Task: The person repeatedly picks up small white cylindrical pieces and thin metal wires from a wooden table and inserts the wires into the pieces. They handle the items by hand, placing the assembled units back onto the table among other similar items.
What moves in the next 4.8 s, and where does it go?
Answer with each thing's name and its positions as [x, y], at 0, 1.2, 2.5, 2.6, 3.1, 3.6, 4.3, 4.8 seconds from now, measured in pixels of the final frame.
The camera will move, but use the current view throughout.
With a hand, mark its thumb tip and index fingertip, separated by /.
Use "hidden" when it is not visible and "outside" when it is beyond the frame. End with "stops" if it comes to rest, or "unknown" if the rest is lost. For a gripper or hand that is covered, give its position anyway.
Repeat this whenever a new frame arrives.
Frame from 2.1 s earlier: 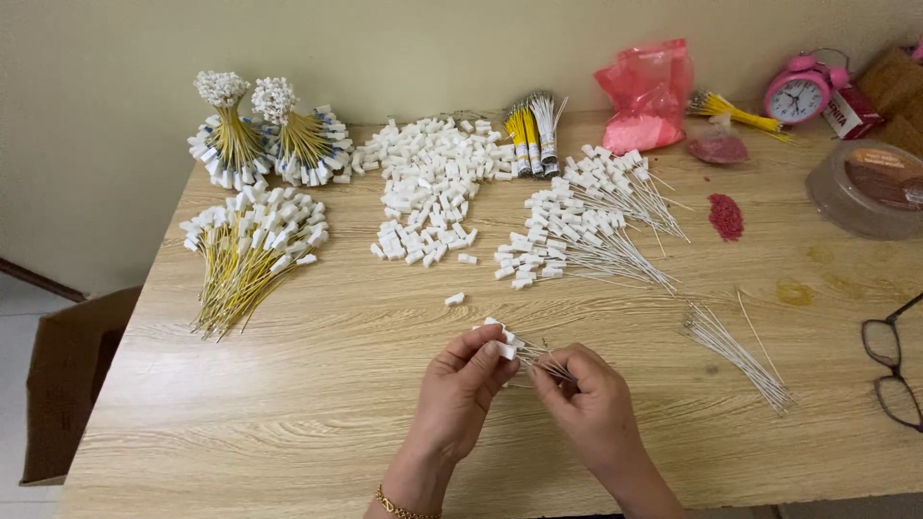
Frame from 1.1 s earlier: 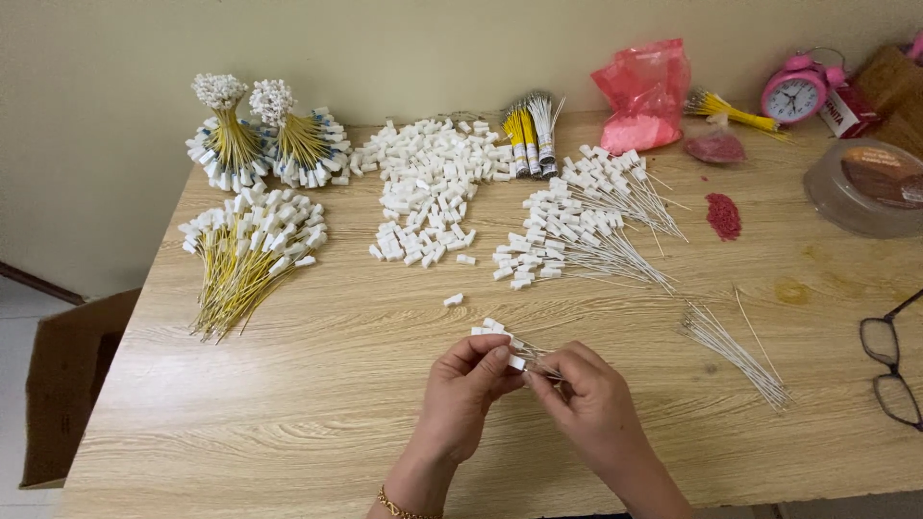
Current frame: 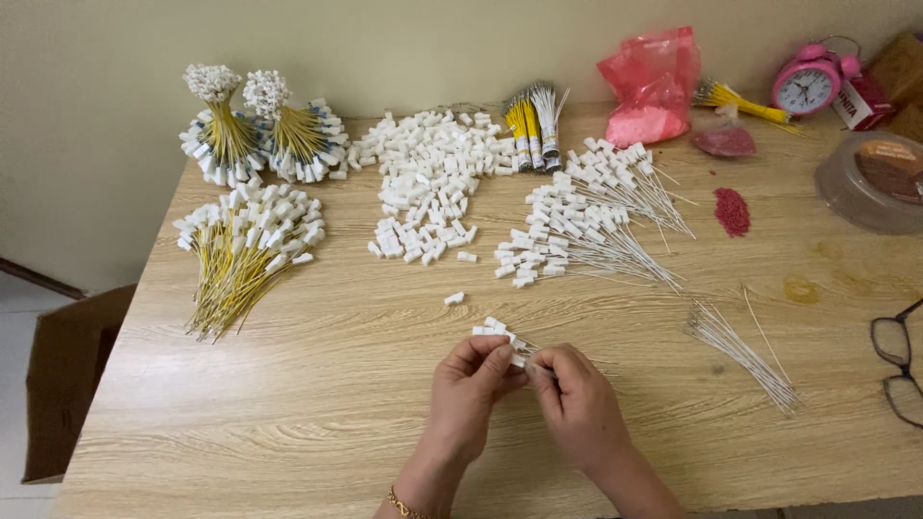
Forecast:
small bunch of thin white wires: [539, 363] [546, 362] [552, 368] [555, 368] [552, 365] [553, 358] [547, 346] [554, 344]
small white plastic piece: [454, 297] hidden [518, 354] [520, 354] [525, 358] [521, 352] hidden hidden
left hand: [507, 351]/[506, 346] [522, 350]/[525, 350] [508, 345]/[511, 336] [509, 347]/[511, 337] [516, 350]/[516, 341] [511, 346]/[508, 338] [468, 266]/[466, 247] [483, 278]/[486, 270]
right hand: [531, 369]/[535, 372] [538, 365]/[526, 357] [535, 369]/[536, 380] [539, 370]/[539, 377] [537, 369]/[544, 384] [538, 363]/[537, 375] [543, 350]/[538, 344] [548, 348]/[544, 353]

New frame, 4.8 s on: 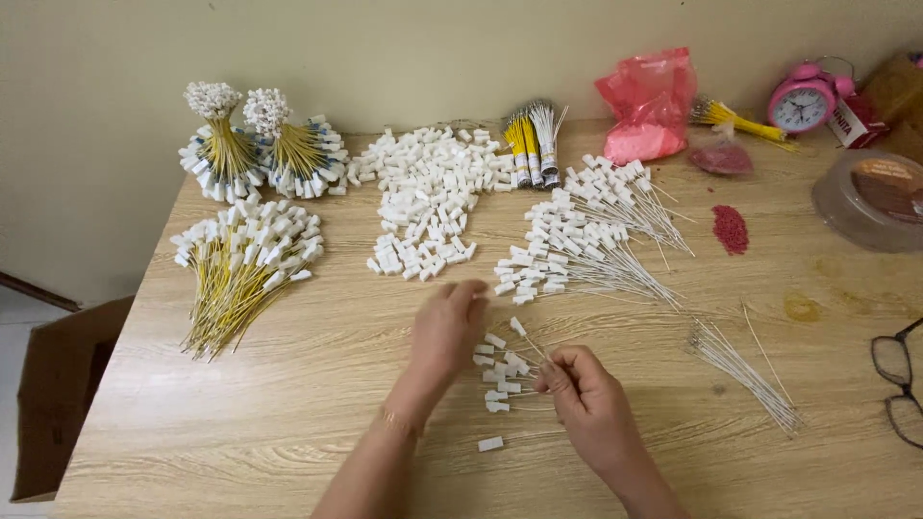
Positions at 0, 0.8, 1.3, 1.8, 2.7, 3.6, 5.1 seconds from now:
small bunch of thin white wires: [554, 366] [544, 383] [547, 382] [560, 391] [548, 396] [548, 396] [541, 385]
left hand: [481, 298]/[484, 290] [525, 378]/[523, 391] [520, 377]/[519, 381] [518, 382]/[517, 371] [507, 378]/[514, 366] [511, 380]/[516, 370] [522, 372]/[523, 365]
right hand: [548, 370]/[543, 376] [536, 394]/[538, 389] [542, 390]/[540, 387] [545, 395]/[545, 397] [541, 403]/[541, 399] [539, 401]/[537, 393] [533, 387]/[537, 392]

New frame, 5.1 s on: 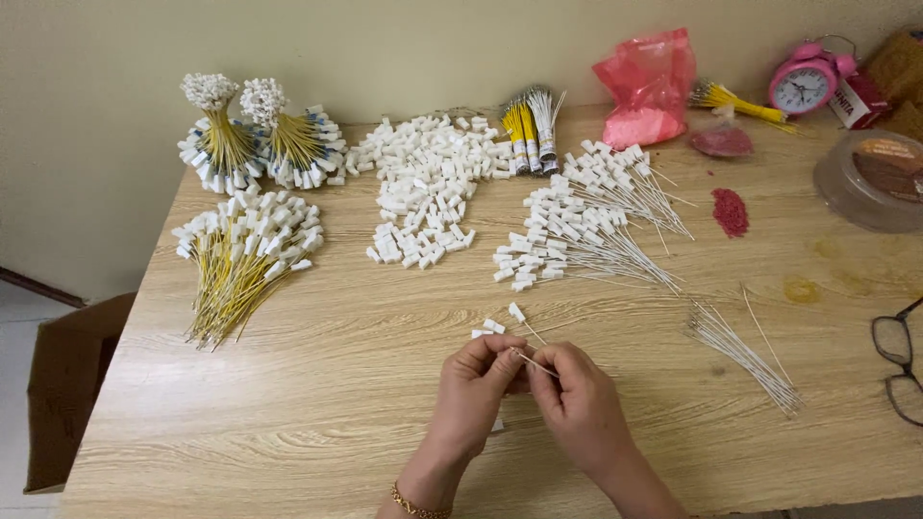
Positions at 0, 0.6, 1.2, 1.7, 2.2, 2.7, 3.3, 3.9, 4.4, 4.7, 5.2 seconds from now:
small bunch of thin white wires: [539, 366] [536, 357] [542, 361] [545, 370] [543, 376] [541, 370] [537, 368] [578, 327] [573, 324] [569, 335] [544, 345]
left hand: [521, 354]/[522, 347] [515, 350]/[513, 347] [479, 337]/[487, 331] [505, 352]/[512, 344] [507, 355]/[514, 345] [510, 356]/[513, 348] [521, 358]/[522, 354] [483, 265]/[481, 245] [472, 239]/[475, 237] [472, 255]/[485, 239] [510, 347]/[508, 335]
right hand: [532, 368]/[536, 373] [529, 360]/[533, 362] [534, 365]/[535, 365] [533, 374]/[534, 365] [531, 377]/[527, 368] [532, 374]/[535, 374] [530, 371]/[534, 378] [580, 342]/[577, 323] [567, 331]/[562, 320] [559, 334]/[557, 332] [541, 348]/[534, 350]

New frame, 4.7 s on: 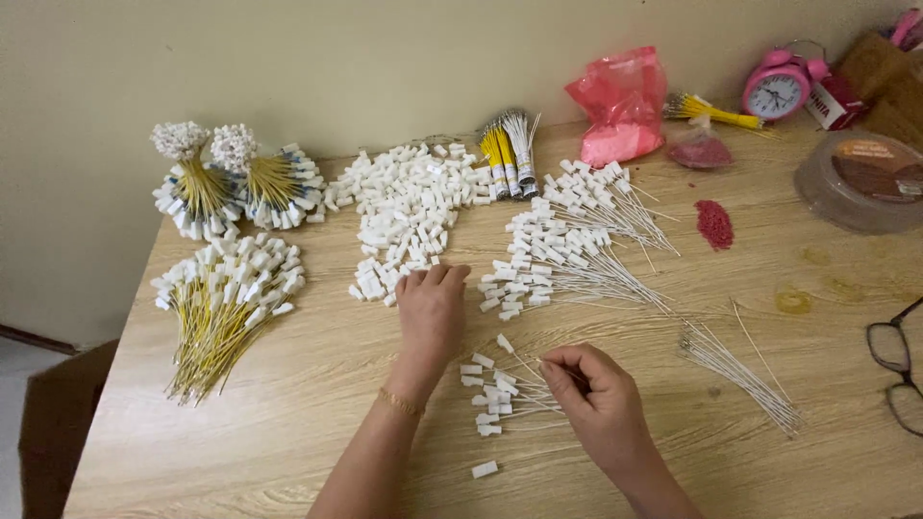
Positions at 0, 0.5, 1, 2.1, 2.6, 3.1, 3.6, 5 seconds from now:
small bunch of thin white wires: [557, 369] [532, 382] [536, 396] [532, 396] [535, 399] [538, 398] [537, 398] hidden
bundle of thin white wires: [737, 375] [737, 375] [737, 375] [737, 375] [737, 375] [737, 375] [737, 375] [718, 342]
bunch of wires with white caps: [511, 396] [511, 396] [511, 396] [511, 396] [511, 396] [511, 396] [511, 396] [530, 367]
left hand: [454, 287]/[466, 270] [496, 387]/[493, 375] [496, 393]/[499, 380] [506, 397]/[505, 383] [501, 397]/[498, 381] [499, 398]/[496, 382] [506, 398]/[506, 388] [526, 424]/[516, 364]
right hand: [547, 369]/[544, 366] [528, 386]/[521, 387] [534, 398]/[529, 402] [527, 401]/[528, 410] [533, 404]/[534, 410] [535, 401]/[540, 410] [533, 404]/[540, 411] [709, 350]/[718, 353]

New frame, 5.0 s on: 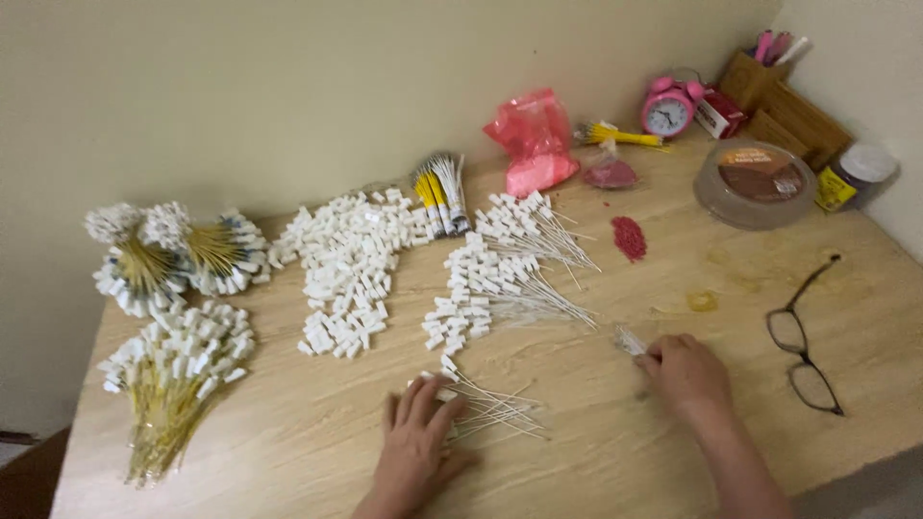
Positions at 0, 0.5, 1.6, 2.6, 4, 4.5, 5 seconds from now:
bundle of thin white wires: [642, 353] [660, 347] [708, 328] [476, 421] [436, 413] [444, 394] [419, 421]
bunch of wires with white caps: [473, 404] [481, 341] [468, 346] stops
left hand: [479, 457]/[462, 401] [486, 352]/[476, 322] [454, 466]/[460, 442] [442, 418]/[449, 386] [372, 358]/[354, 363] [351, 367]/[352, 356] [421, 428]/[418, 401]
right hand: [639, 360]/[649, 361] [660, 356]/[663, 361] [711, 306]/[696, 315] [486, 423]/[479, 412] [447, 418]/[453, 424] [458, 398]/[460, 411] [438, 421]/[444, 418]

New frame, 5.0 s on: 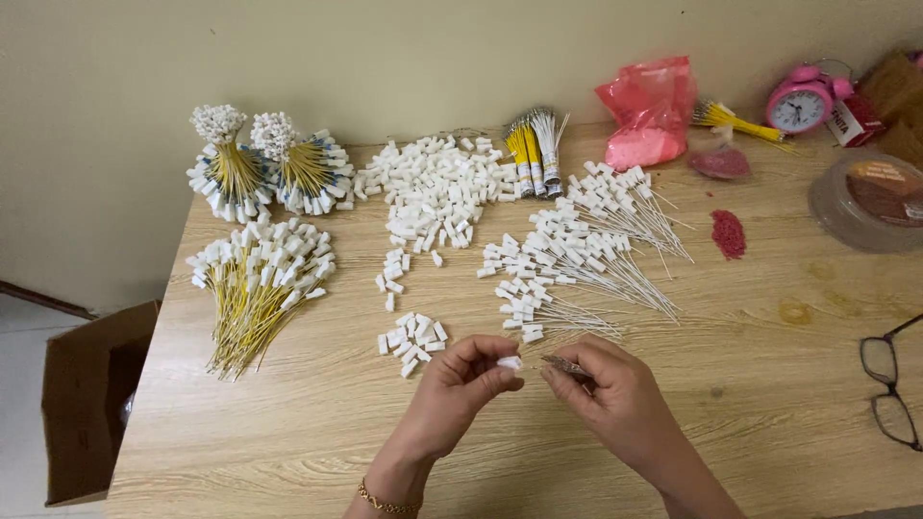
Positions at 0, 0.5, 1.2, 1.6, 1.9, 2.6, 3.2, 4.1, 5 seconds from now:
bundle of thin white wires: [570, 371] [563, 374] [558, 378] [551, 368] [553, 359] [571, 338] [588, 318] [574, 361] [594, 361]
small white plastic piece: [509, 363] [509, 374] [521, 377] [523, 370] hidden hidden [529, 355] hidden hidden
left hand: [515, 376]/[514, 351] [513, 382]/[513, 365] [515, 381]/[514, 372] [516, 370]/[516, 365] [530, 361]/[529, 356] [541, 326]/[541, 327] [433, 265]/[436, 255] [544, 356]/[547, 351] [533, 349]/[536, 342]
right hand: [546, 374]/[549, 372] [546, 385]/[545, 379] [540, 387]/[552, 390] [543, 378]/[543, 371] [549, 366]/[553, 367] [611, 310]/[600, 310] [571, 323]/[566, 326] [550, 366]/[550, 371] [566, 367]/[564, 357]

